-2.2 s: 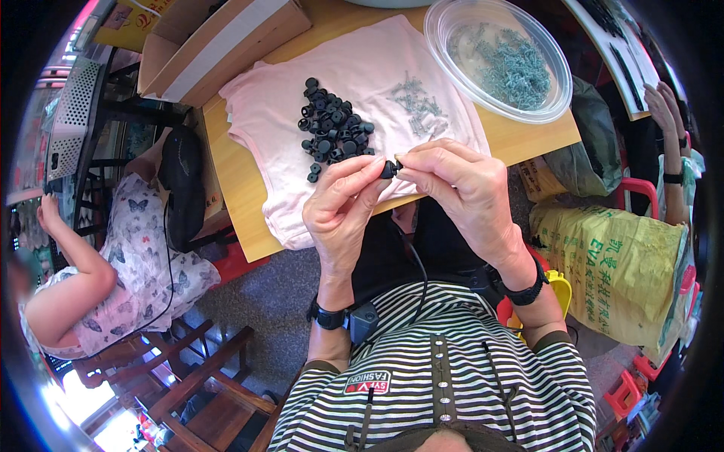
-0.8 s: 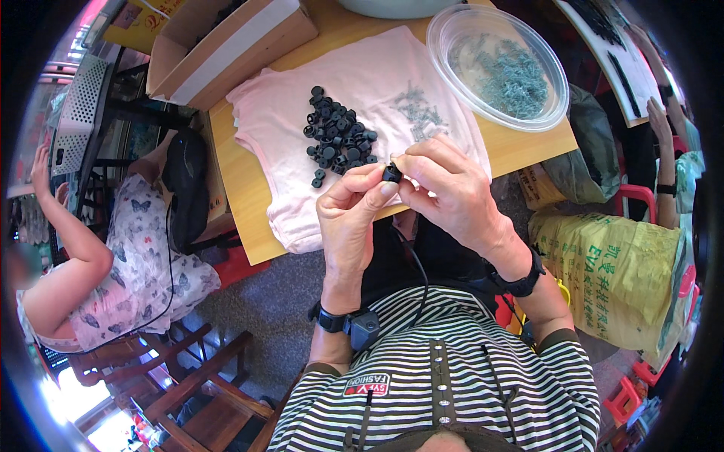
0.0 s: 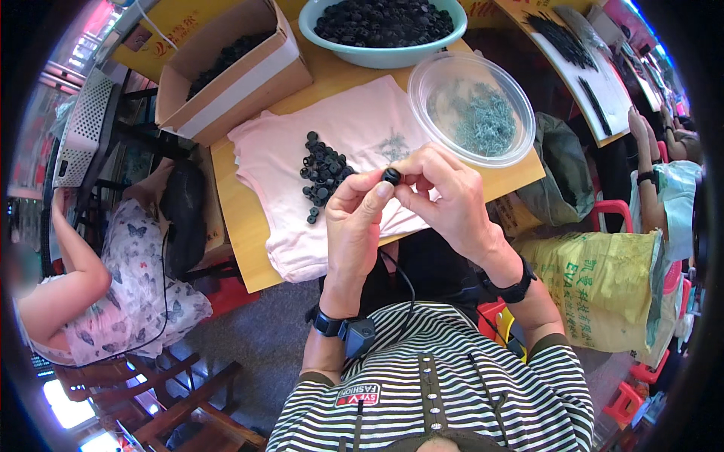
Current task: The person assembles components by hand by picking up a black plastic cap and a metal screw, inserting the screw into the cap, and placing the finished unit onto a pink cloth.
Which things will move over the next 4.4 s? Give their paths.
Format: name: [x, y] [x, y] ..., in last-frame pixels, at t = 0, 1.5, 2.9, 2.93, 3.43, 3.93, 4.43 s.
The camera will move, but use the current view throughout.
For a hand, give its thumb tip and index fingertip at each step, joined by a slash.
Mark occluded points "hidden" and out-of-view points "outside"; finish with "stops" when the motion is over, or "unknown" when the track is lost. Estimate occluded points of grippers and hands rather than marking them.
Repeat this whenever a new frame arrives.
black plastic cap: [390, 176] [414, 142] [384, 204] [381, 199] [375, 189] [383, 188] [384, 186]
small black plastic insert: hidden [421, 136] [422, 189] [417, 188] [393, 184] stops
left hand: [381, 191]/[378, 176] [413, 156]/[402, 131] [378, 219]/[369, 190] [378, 216]/[369, 187] [369, 205]/[359, 176] [378, 204]/[372, 179] [379, 203]/[376, 178]
right hand: [398, 193]/[404, 179] [430, 149]/[435, 135] [434, 193]/[419, 172] [430, 195]/[418, 171] [401, 198]/[404, 180] [404, 200]/[401, 176] [405, 194]/[400, 172]

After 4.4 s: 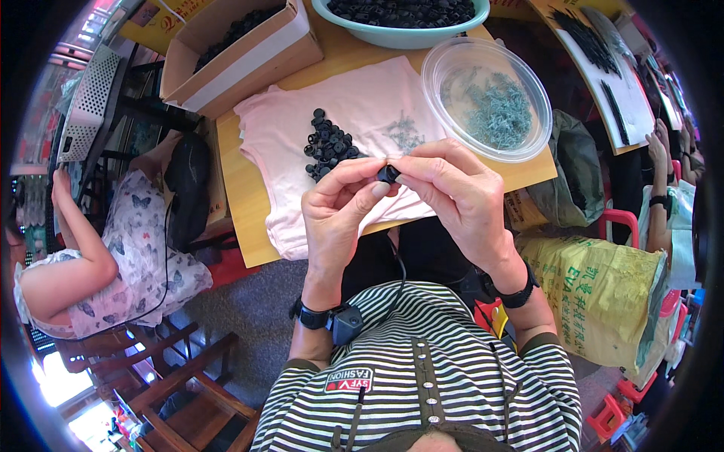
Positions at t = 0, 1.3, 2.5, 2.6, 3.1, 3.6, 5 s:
black plastic cap: [387, 174] [403, 56] hidden hidden hidden hidden hidden
small black plastic insert: hidden hidden [399, 198] [410, 199] [436, 181] [426, 183] [467, 164]
left hand: [381, 190]/[380, 165] [298, 184]/[310, 169] [394, 211]/[394, 181] [402, 211]/[404, 180] [404, 172]/[404, 166] [400, 199]/[399, 188] [358, 212]/[351, 192]
right hand: [408, 184]/[404, 161] [407, 66]/[414, 53] [412, 198]/[395, 192] [422, 199]/[408, 194] [439, 194]/[440, 181] [439, 186]/[425, 177] [476, 165]/[464, 151]

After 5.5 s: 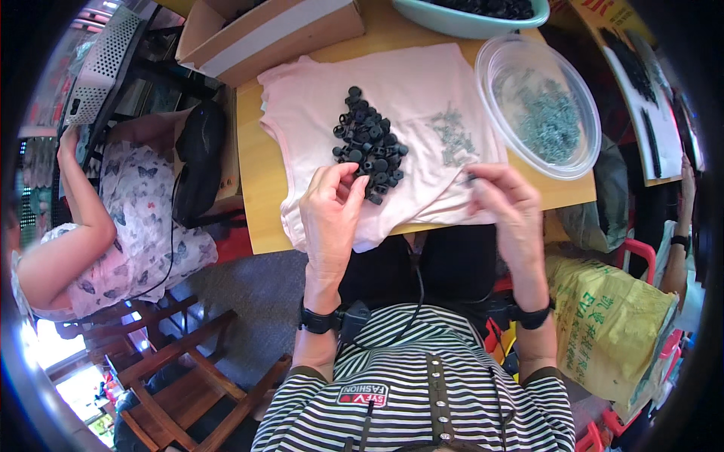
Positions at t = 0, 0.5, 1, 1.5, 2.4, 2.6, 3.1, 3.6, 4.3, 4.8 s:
small black plastic insert: [471, 177] [451, 173] [464, 169] [461, 194] [434, 182] [440, 182] [443, 184] [436, 171] hidden hidden
black plastic cap: hidden [364, 180] [402, 182] [399, 192] [418, 182] [426, 181] [433, 185] [424, 179] [431, 173] [472, 3]
left hand: [363, 179]/[354, 168] [361, 190]/[357, 171] [393, 198]/[387, 168] [384, 204]/[385, 172] [411, 199]/[405, 168] [415, 196]/[416, 169] [421, 198]/[424, 178] [419, 193]/[414, 166] [426, 191]/[417, 173] [328, 162]/[325, 143]
right hand: [477, 185]/[469, 167] [455, 176]/[449, 163] [486, 176]/[464, 156] [474, 205]/[477, 164] [444, 197]/[441, 174] [449, 195]/[447, 173] [454, 196]/[449, 176] [441, 196]/[440, 161] [435, 186]/[438, 160] [479, 19]/outside

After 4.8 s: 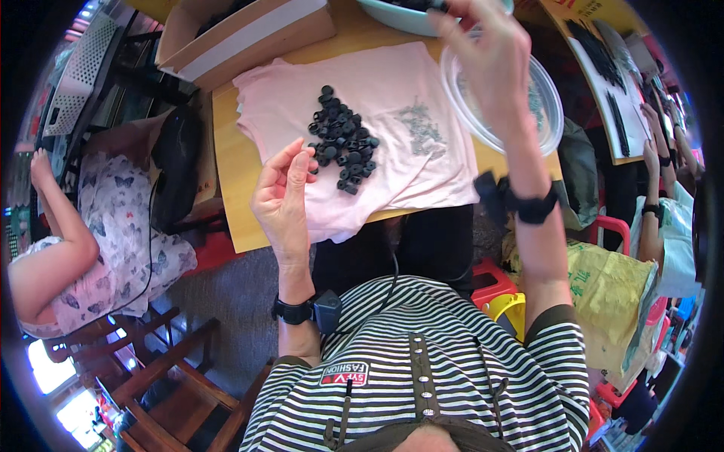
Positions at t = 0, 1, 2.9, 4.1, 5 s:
small black plastic insert: hidden [430, 165] [414, 184] [405, 189] [407, 175]
left hand: [304, 158]/[301, 141] [415, 172]/[417, 150] [398, 193]/[397, 137] [396, 194]/[399, 137] [367, 195]/[359, 160]
right hand: [444, 20]/[447, 2] [438, 173]/[424, 161] [426, 188]/[412, 176] [412, 197]/[405, 181] [417, 179]/[406, 171]

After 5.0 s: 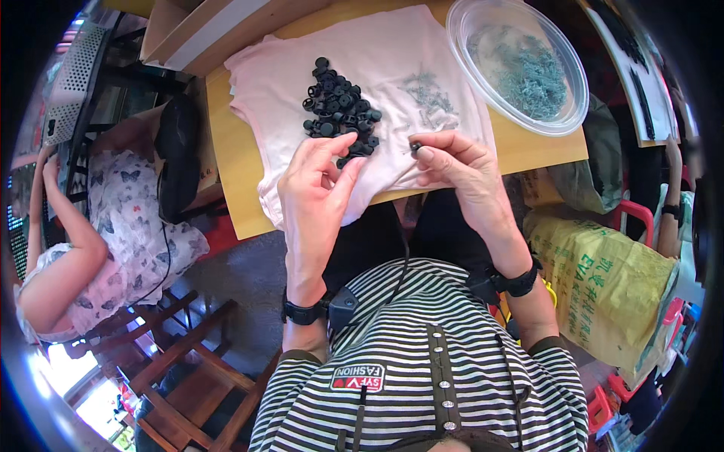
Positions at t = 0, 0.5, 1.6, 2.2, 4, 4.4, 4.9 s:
small black plastic insert: [415, 147] [417, 146] [438, 127] [462, 127] [430, 131] hidden hidden
black plastic cap: hidden [341, 161] [371, 119] [417, 125] [418, 136] [411, 119] [409, 56]
left hand: [371, 170]/[360, 132] [355, 165]/[344, 147] [370, 136]/[364, 106] [408, 142]/[406, 111] [410, 154]/[403, 129] [404, 138]/[395, 119] [375, 117]/[366, 88]
right hand: [427, 151]/[415, 142] [429, 150]/[417, 140] [452, 133]/[436, 117] [475, 134]/[465, 106] [433, 150]/[434, 125] [417, 136]/[423, 110] [419, 74]/[424, 58]

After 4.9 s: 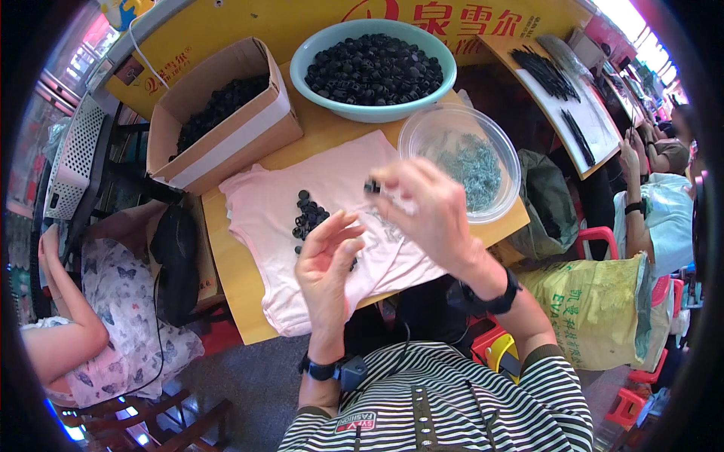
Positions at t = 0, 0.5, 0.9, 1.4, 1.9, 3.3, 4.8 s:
small black plastic insert: hidden [338, 273] [338, 273] [341, 268] [382, 256] [377, 266] [377, 248]
left hand: [352, 239]/[342, 215] [304, 273]/[305, 264] [315, 277]/[311, 269] [327, 279]/[322, 266] [361, 267]/[360, 253] [365, 276]/[356, 265] [343, 281]/[334, 265]
right hand: [381, 199]/[384, 186] [367, 180]/[364, 166] [352, 279]/[352, 268] [352, 274]/[353, 264] [388, 261]/[383, 249] [393, 263]/[375, 258] [384, 260]/[377, 242]

